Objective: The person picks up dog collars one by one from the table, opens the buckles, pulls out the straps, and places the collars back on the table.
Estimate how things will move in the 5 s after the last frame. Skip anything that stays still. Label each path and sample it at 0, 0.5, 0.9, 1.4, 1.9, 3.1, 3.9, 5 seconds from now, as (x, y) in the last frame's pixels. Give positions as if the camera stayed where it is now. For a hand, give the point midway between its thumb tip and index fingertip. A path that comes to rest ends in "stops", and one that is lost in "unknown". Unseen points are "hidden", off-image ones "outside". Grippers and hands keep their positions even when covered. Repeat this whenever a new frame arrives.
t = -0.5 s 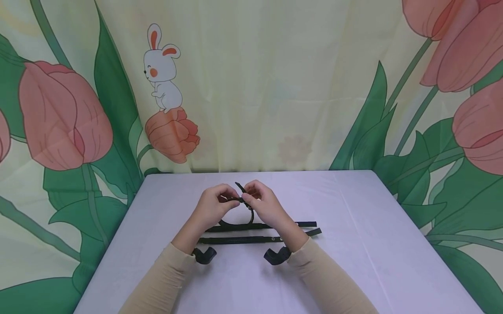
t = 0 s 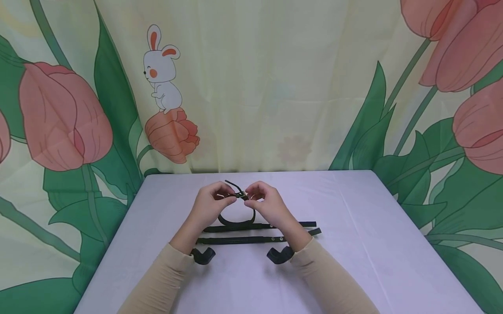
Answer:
black dog collar with metal buckle and eyelets: (237, 224) (239, 225) (241, 226) (243, 227) (244, 231) (246, 229) (248, 228) (251, 227)
left hand: (238, 196) (235, 194) (230, 194) (232, 193) (233, 193) (223, 194) (215, 195) (204, 202)
right hand: (247, 197) (250, 198) (254, 197) (251, 195) (251, 195) (267, 194) (278, 192) (293, 194)

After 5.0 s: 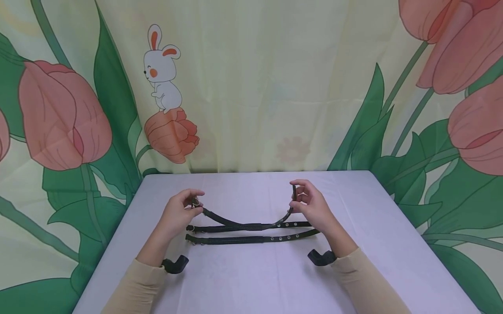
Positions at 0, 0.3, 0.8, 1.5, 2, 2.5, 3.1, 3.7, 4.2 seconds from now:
black dog collar with metal buckle and eyelets: (251, 227) (252, 224) (252, 217) (252, 220) (254, 230) (254, 245) (254, 252) stops
left hand: (204, 202) (202, 206) (199, 211) (194, 211) (195, 217) (195, 233) (193, 243) (191, 240) (185, 222)
right hand: (293, 194) (298, 193) (307, 191) (313, 199) (317, 213) (317, 229) (319, 240) (323, 236) (326, 218)

